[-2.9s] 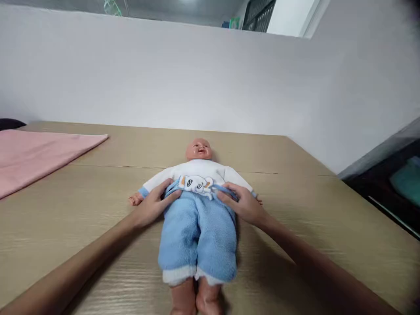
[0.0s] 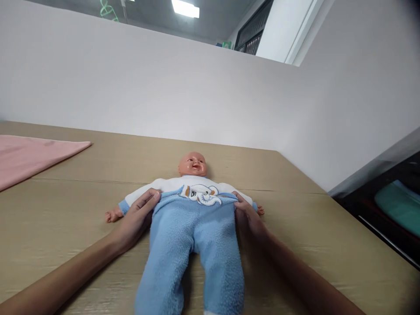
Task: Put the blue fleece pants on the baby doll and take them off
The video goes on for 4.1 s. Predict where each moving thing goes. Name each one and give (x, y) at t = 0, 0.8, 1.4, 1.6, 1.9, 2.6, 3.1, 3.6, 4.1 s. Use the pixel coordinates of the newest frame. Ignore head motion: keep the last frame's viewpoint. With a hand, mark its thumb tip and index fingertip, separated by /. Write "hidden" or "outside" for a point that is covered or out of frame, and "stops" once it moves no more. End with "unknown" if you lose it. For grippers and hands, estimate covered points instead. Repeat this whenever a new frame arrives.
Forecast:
baby doll in white top: (193, 183) (185, 188) (187, 190) (187, 191) (183, 196) (196, 193) stops
blue fleece pants: (194, 233) (185, 229) (185, 232) (183, 234) (180, 235) (185, 238) (188, 236) (198, 234) (201, 236)
left hand: (161, 193)/(162, 201) (147, 194)/(147, 195) (147, 207)/(146, 203) (139, 209)/(137, 204) (138, 183)/(138, 187) (154, 181)/(153, 181) (164, 175)/(163, 179) unknown
right hand: (233, 202)/(228, 203) (151, 186)/(139, 181) (155, 175)/(142, 170) (162, 177)/(148, 175) (150, 180)/(144, 187) (168, 183)/(165, 177) (170, 177)/(171, 171) (182, 180)/(185, 176) (202, 190)/(205, 189)

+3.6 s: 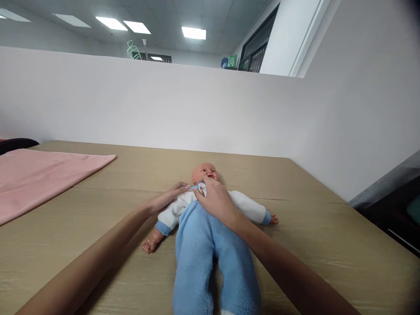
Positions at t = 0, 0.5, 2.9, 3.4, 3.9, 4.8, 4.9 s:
blue fleece pants: (211, 240) (215, 242) (214, 247) (216, 248) stops
right hand: (195, 189)/(198, 185) (214, 198)/(217, 197) unknown

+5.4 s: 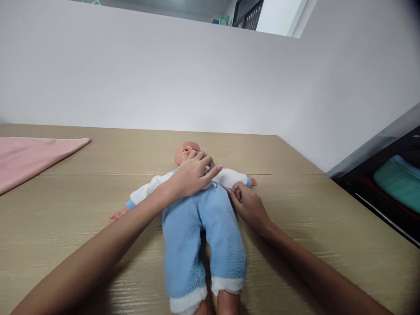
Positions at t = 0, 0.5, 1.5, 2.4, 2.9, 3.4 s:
baby doll in white top: (193, 182) (193, 179) hidden (182, 166) (177, 165) hidden
blue fleece pants: (202, 223) (202, 226) (203, 228) (185, 220) (176, 216) (164, 210)
left hand: (221, 170)/(212, 173) (230, 187)/(230, 175) unknown
right hand: (230, 191)/(234, 197) (226, 205)/(223, 205) (237, 197)/(229, 181) (204, 182)/(204, 179) (186, 167)/(185, 171) (183, 170)/(183, 181)

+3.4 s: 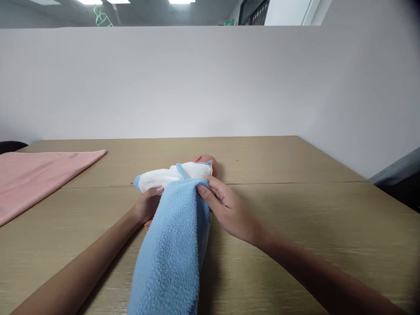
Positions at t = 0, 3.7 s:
blue fleece pants: (176, 238) (183, 246)
right hand: (196, 188)/(196, 199) (228, 188)/(213, 182)

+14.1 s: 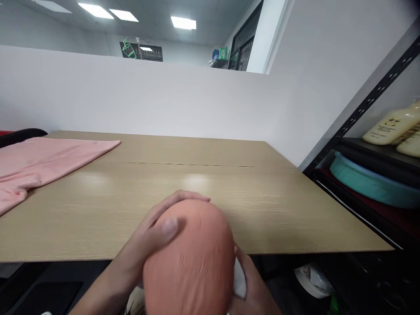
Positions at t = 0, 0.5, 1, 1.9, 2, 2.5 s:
baby doll in white top: (192, 267) (194, 230) (192, 194) (193, 175) (193, 172) (194, 171)
left hand: (179, 219)/(206, 208) (187, 155)/(205, 166) (185, 142)/(200, 152) (189, 139)/(201, 147) (189, 138)/(200, 146) (191, 144)/(198, 148)

